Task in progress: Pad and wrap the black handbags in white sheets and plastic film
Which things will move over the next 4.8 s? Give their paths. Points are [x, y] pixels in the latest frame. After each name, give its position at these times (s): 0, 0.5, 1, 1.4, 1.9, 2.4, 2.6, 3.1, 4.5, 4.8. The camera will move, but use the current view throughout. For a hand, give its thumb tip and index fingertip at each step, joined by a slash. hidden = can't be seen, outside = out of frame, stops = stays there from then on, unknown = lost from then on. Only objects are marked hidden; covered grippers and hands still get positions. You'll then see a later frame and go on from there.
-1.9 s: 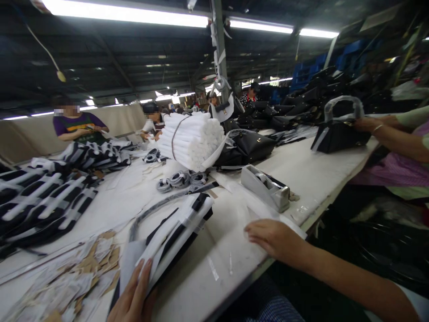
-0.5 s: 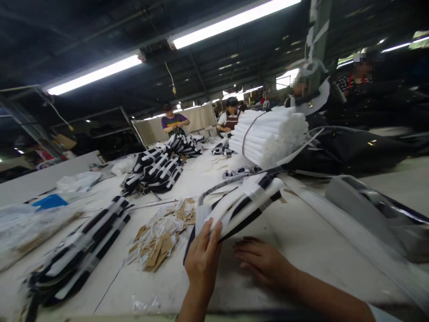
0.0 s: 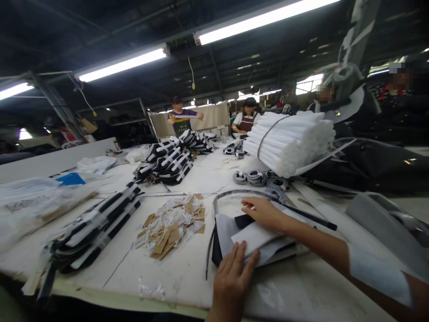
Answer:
black handbag with white padding: [258, 240] [256, 240] [260, 240] [269, 232] [269, 238] [269, 237] [268, 239] [266, 240] [271, 240] [263, 241]
thin white wrapping strip: hidden hidden hidden [242, 248] [253, 260] [258, 273] [258, 274] [259, 276] [263, 288] [259, 276]
left hand: [245, 264]/[258, 251] [256, 263]/[265, 253] [258, 264]/[265, 255] [256, 265]/[263, 257] [251, 271]/[249, 256] [246, 269]/[254, 254] [244, 269]/[255, 254] [248, 269]/[258, 255] stops
right hand: [242, 209]/[242, 208] [225, 204]/[228, 204] [218, 193]/[219, 198] [243, 247]/[235, 250] [259, 259]/[248, 261] [258, 249]/[253, 250] [242, 226]/[238, 221] [238, 224]/[234, 225] [254, 236]/[245, 229] [238, 223]/[240, 229]

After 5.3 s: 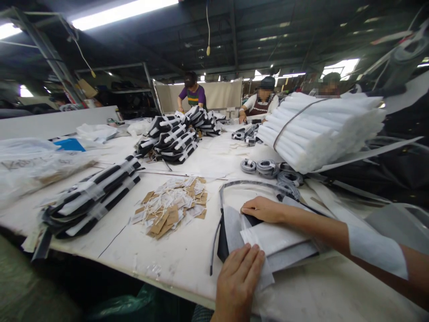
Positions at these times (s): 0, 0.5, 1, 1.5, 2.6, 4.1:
black handbag with white padding: [271, 238] [277, 239] [284, 238] [283, 239] [283, 243] [276, 237]
thin white wrapping strip: [265, 276] [267, 287] outside outside outside [251, 238]
left hand: [255, 271]/[265, 254] [252, 268]/[264, 253] [254, 269]/[263, 254] [258, 273]/[267, 258] [258, 271]/[266, 257] [250, 283]/[263, 254]
right hand: [242, 211]/[246, 220] [268, 238]/[255, 221] [275, 274]/[268, 276] [290, 299]/[277, 290] outside [244, 225]/[245, 216]

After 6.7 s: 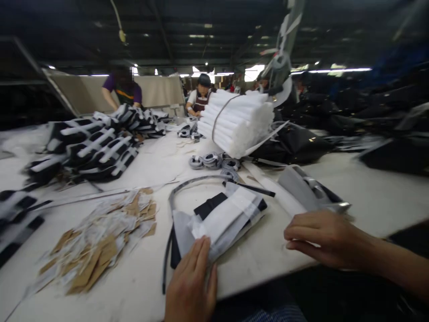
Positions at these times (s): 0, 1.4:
right hand: [288, 239]/[286, 241] [197, 230]/[195, 215]

